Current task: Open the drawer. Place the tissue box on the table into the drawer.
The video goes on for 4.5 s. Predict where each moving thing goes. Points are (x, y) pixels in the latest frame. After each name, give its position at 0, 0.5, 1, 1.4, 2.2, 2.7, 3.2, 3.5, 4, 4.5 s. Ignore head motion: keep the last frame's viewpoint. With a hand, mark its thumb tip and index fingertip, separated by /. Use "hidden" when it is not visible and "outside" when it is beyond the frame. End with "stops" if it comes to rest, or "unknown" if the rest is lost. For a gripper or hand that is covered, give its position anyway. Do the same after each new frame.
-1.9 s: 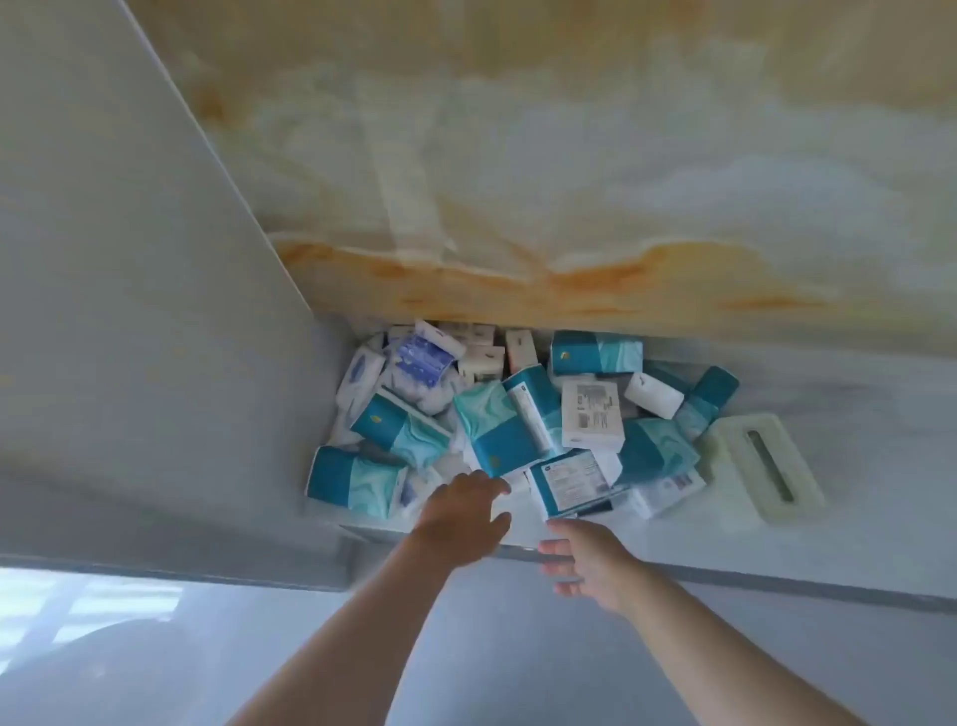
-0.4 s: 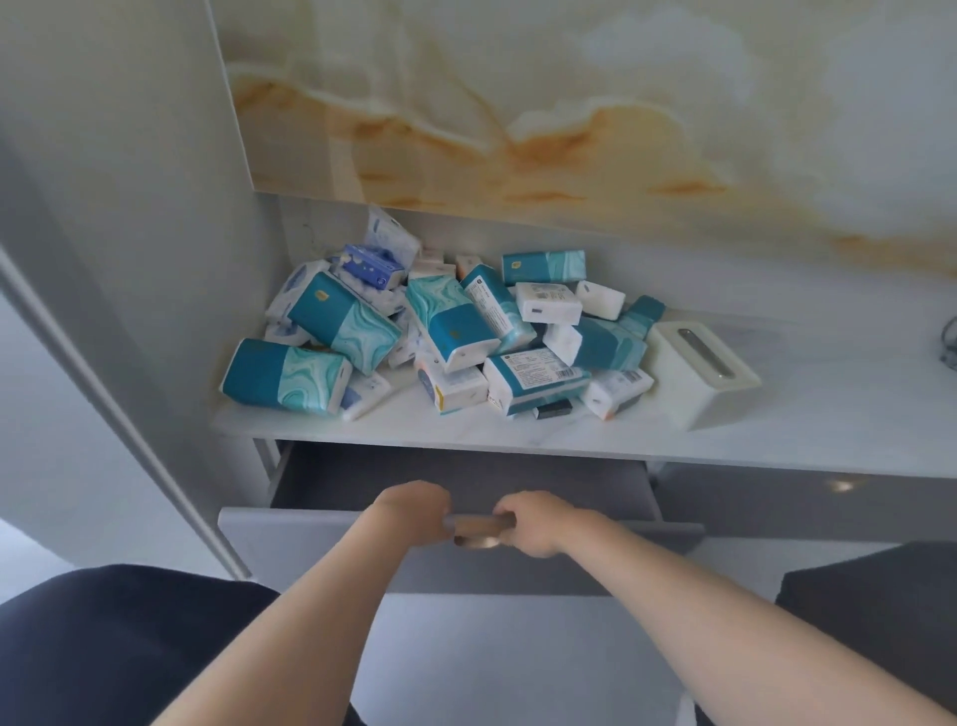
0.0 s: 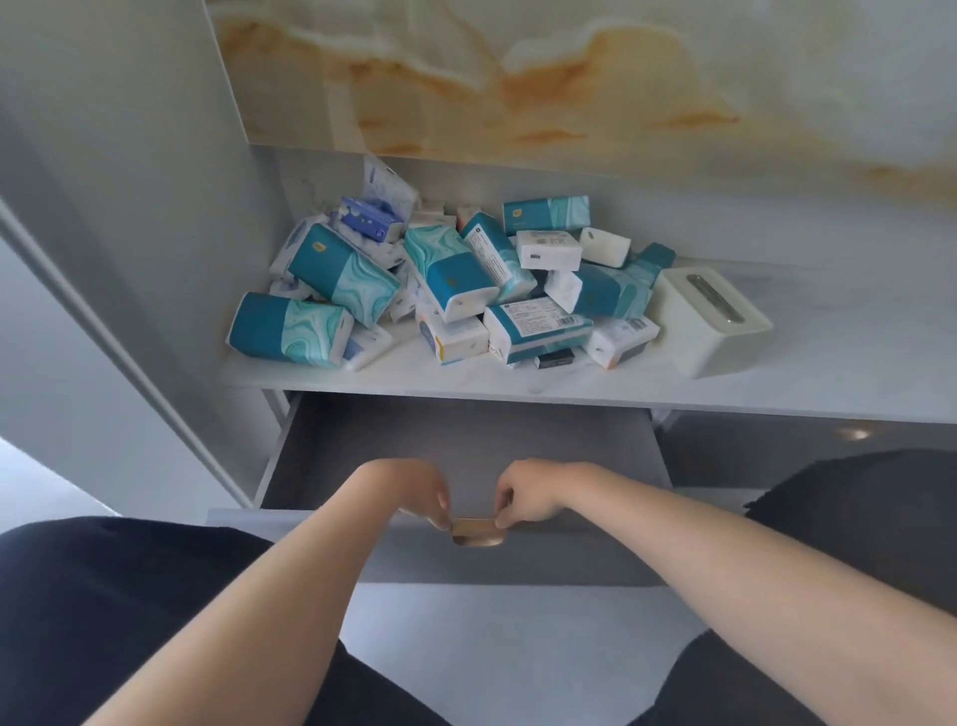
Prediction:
gray drawer with gold handle: (467, 491) (492, 503) stops
teal tissue pack: (601, 290) (601, 290) (601, 290) (583, 280) (604, 294) (440, 410) (332, 465) (308, 462) (305, 434) (296, 433)
left hand: (449, 525)/(446, 513) (485, 464)/(484, 473) (547, 280)/(552, 246) (543, 261)/(550, 230) (602, 274)/(589, 236) (437, 408)/(428, 367) (330, 476)/(329, 426) (295, 458)/(288, 431) (265, 473)/(270, 439) (269, 471)/(270, 440)
right hand: (494, 524)/(500, 520) (518, 463)/(515, 467) (608, 292)/(606, 266) (569, 305)/(585, 219) (628, 260)/(621, 241) (461, 407)/(449, 370) (363, 459)/(325, 441) (307, 483)/(334, 457) (316, 438)/(340, 420) (311, 437)/(326, 423)

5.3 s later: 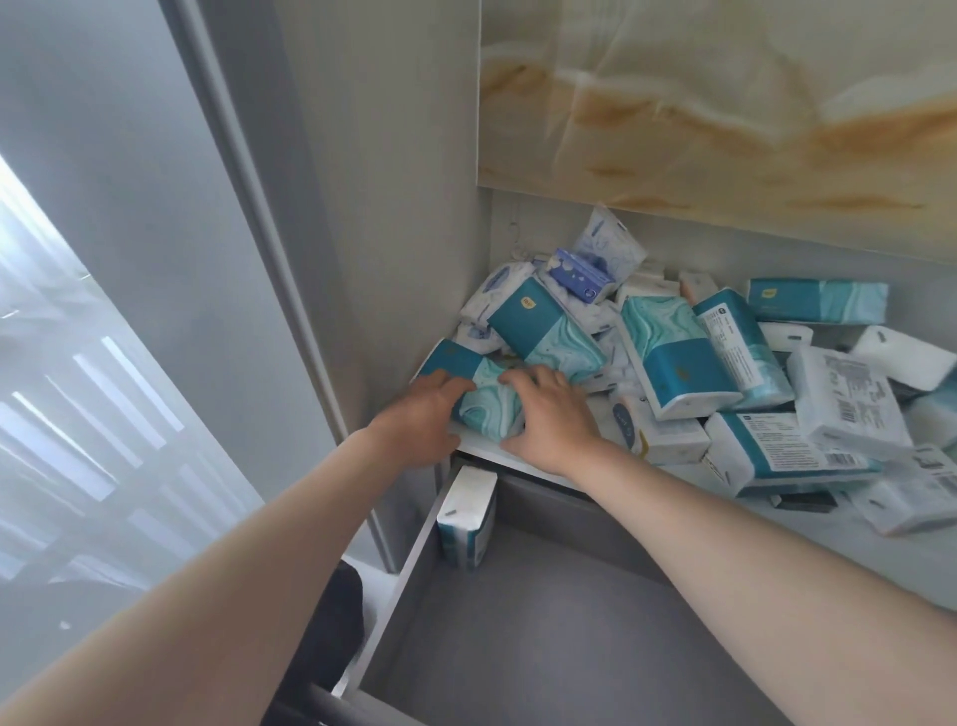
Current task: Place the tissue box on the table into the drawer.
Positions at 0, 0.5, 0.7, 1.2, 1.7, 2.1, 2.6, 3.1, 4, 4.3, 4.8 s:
teal tissue pack: (474, 389) (493, 448) (511, 525) (521, 538) (508, 527) stops
teal tissue pack: (546, 332) (546, 332) (546, 332) (546, 332) (546, 332) (546, 332) (534, 343) (536, 389) (569, 577) (553, 547) (554, 543)
left hand: (451, 439)/(466, 385) (513, 461)/(508, 393) (529, 518)/(522, 464) (450, 528)/(479, 490) (475, 542)/(516, 515) (509, 495)/(530, 457) (504, 374)/(508, 315) (510, 411)/(531, 344) (524, 564)/(537, 514) (482, 532)/(522, 484) (537, 560)/(561, 516)
right hand: (503, 441)/(503, 376) (508, 436)/(513, 392) (546, 505)/(542, 477) (503, 536)/(540, 541) (506, 553)/(528, 519) (562, 480)/(543, 470) (559, 376)/(583, 320) (541, 408)/(541, 359) (556, 538)/(595, 547) (537, 575)/(561, 531) (554, 575)/(570, 522)

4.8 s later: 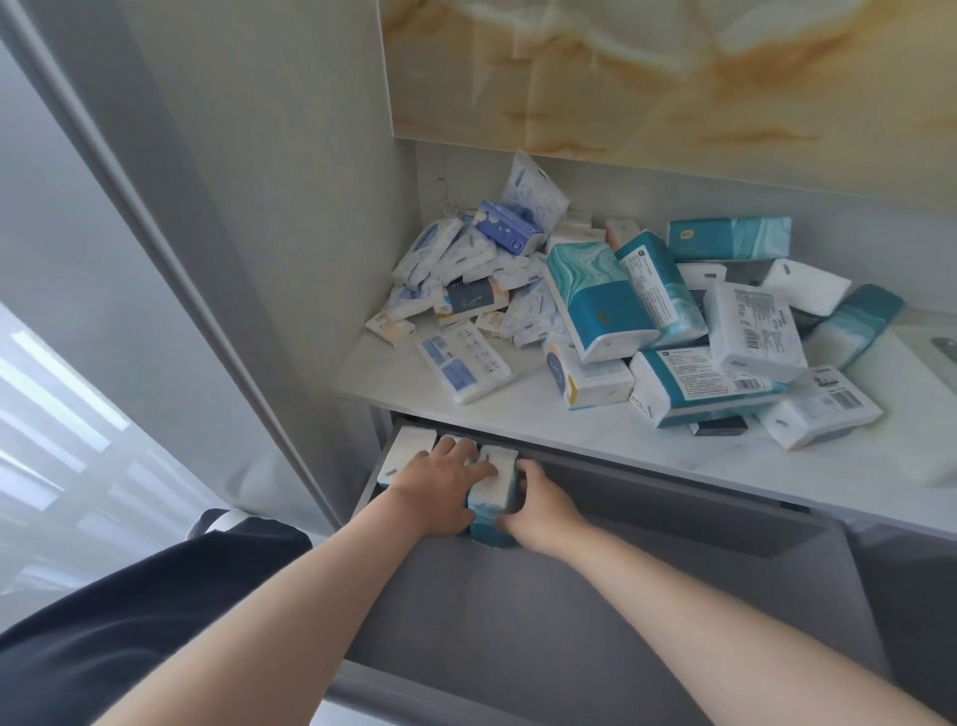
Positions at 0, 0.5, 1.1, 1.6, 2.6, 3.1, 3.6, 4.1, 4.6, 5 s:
teal tissue pack: (600, 299) (599, 295) (597, 284) (570, 335) (385, 525) (382, 531) (456, 551) stops
teal tissue pack: (704, 385) (704, 385) (704, 385) (704, 385) (704, 385) (704, 385) (704, 385) (668, 382) (642, 376) (576, 411)
left hand: (474, 507)/(498, 464) (566, 369)/(558, 328) (613, 303)/(587, 275) (543, 375)/(555, 294) (380, 527)/(385, 477) (393, 555)/(394, 485) (542, 439)/(532, 410) (702, 419)/(666, 334) (703, 365)/(643, 334) (555, 377)/(541, 366)
right hand: (492, 519)/(508, 469) (625, 348)/(612, 327) (628, 348)/(625, 282) (583, 375)/(588, 314) (395, 535)/(408, 538) (412, 548)/(409, 508) (634, 403)/(605, 393) (742, 411)/(706, 354) (705, 414)/(688, 336) (643, 435)/(645, 360)

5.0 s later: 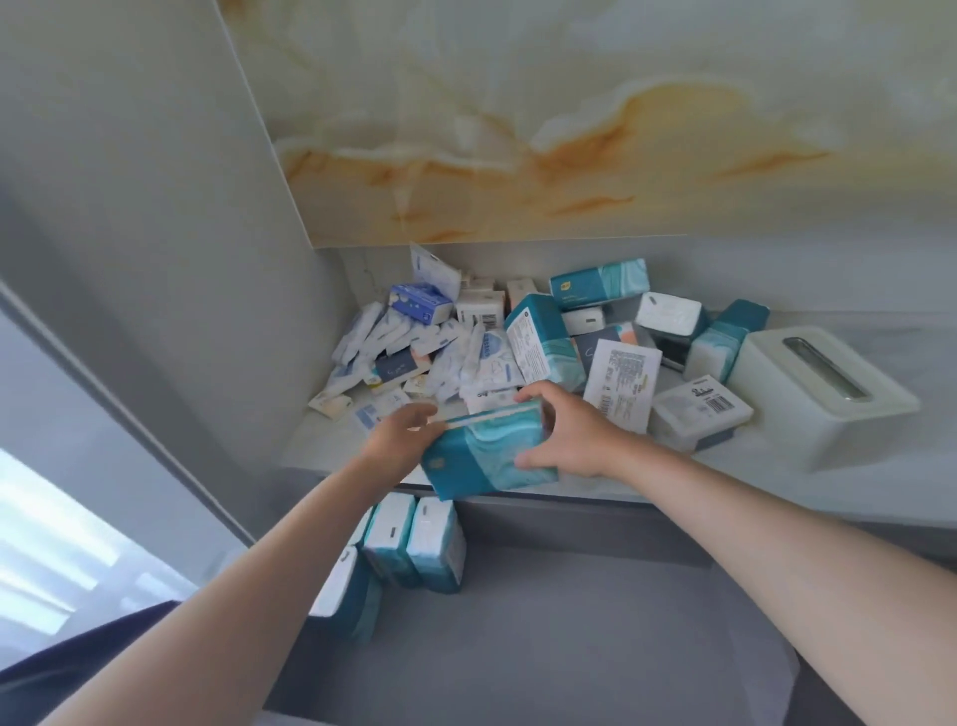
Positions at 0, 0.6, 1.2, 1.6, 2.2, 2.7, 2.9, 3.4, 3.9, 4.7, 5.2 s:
teal tissue pack: (487, 451) (403, 592) (372, 597) stops
teal tissue pack: (544, 344) (544, 344) (544, 344) (544, 344) (544, 344) (540, 339) (531, 334) (478, 383) (428, 572) (421, 595) (426, 606)
left hand: (445, 424)/(438, 416) (391, 584)/(404, 526) (351, 620)/(360, 544) (354, 615)/(369, 543) (457, 486)/(455, 436) (553, 397)/(543, 347) (552, 385)/(520, 329) (501, 374)/(480, 366) (391, 506)/(403, 516) (414, 602)/(405, 525) (432, 529)/(420, 475)
right hand: (513, 463)/(513, 398) (403, 563)/(418, 522) (357, 605)/(393, 560) (380, 604)/(373, 539) (508, 428)/(491, 385) (567, 399)/(554, 329) (562, 377)/(549, 307) (480, 433)/(479, 329) (432, 580)/(412, 489) (410, 640)/(419, 521) (457, 539)/(440, 499)

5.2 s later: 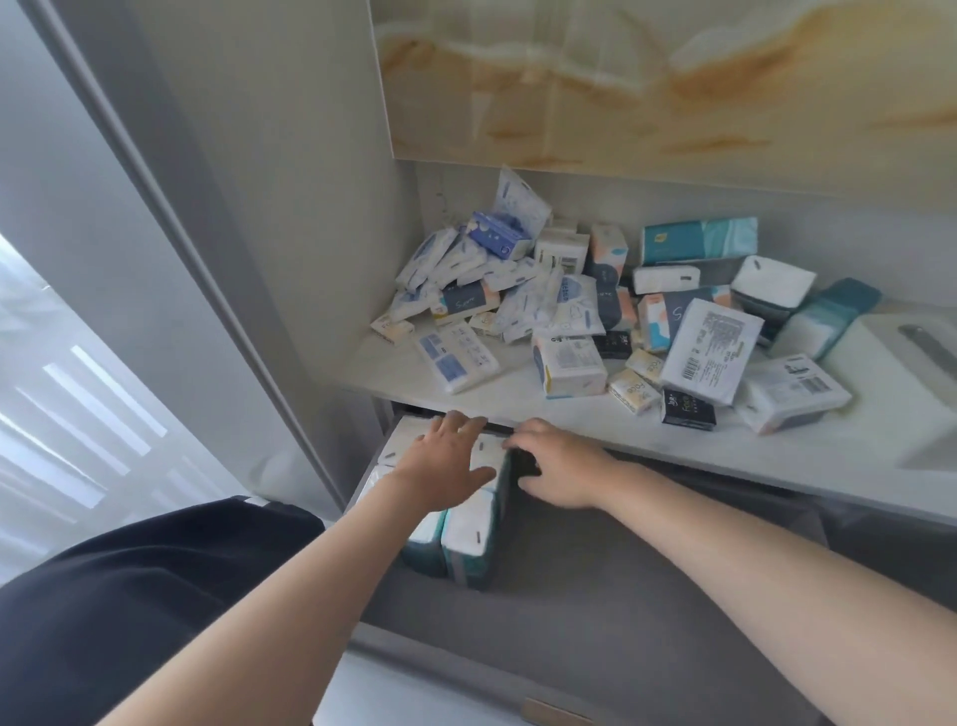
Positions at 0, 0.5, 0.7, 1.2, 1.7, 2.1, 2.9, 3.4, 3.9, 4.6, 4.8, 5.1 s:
teal tissue pack: (772, 292) (772, 292) (772, 292) (785, 289) (770, 223) (611, 326) (374, 540) (328, 540) (330, 571) (348, 585) stops
left hand: (495, 466)/(485, 412) (703, 329)/(703, 300) (758, 313)/(767, 280) (766, 305)/(783, 250) (752, 245)/(752, 195) (622, 295)/(587, 279) (352, 491)/(373, 489) (322, 493)/(351, 494) (330, 560)/(352, 514) (427, 463)/(430, 454) (536, 401)/(542, 391) (676, 330)/(682, 313)
right hand: (520, 480)/(503, 439) (769, 330)/(753, 308) (811, 334)/(805, 299) (785, 305)/(797, 283) (772, 249)/(794, 195) (603, 342)/(633, 251) (391, 539)/(397, 460) (346, 543)/(349, 464) (348, 602)/(352, 512) (481, 466)/(460, 458) (606, 379)/(584, 374) (749, 332)/(734, 314)

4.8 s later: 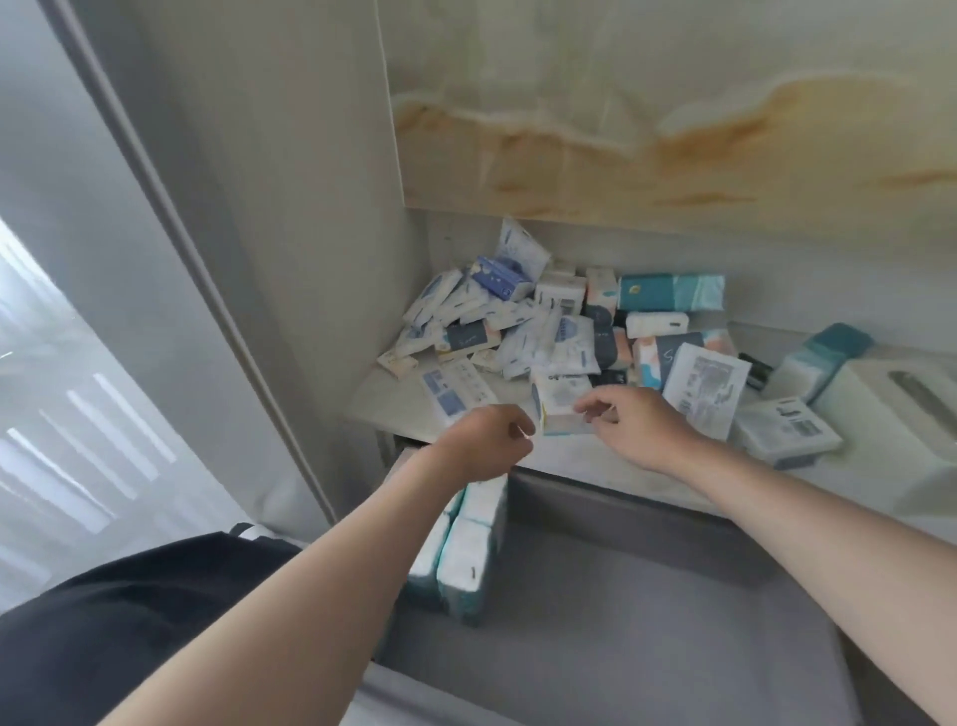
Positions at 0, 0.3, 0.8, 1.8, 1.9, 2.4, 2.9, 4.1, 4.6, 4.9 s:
teal tissue pack: (816, 364) (816, 364) (819, 349) (645, 323) (618, 343) (468, 508) (419, 586) (397, 627) (397, 627) hidden
left hand: (528, 439)/(534, 430) (664, 372)/(671, 355) (777, 363)/(759, 354) (692, 327)/(661, 294) (660, 350)/(628, 315) (449, 454)/(458, 445) (342, 579)/(395, 558) (387, 581)/(416, 540) (562, 395)/(566, 371) (631, 336)/(638, 305)
right hand: (596, 419)/(575, 414) (736, 374)/(722, 357) (806, 368)/(782, 350) (634, 357)/(702, 270) (607, 375)/(667, 291) (463, 498)/(476, 420) (411, 606)/(413, 516) (455, 588)/(432, 536) (617, 382)/(599, 376) (700, 333)/(699, 305)

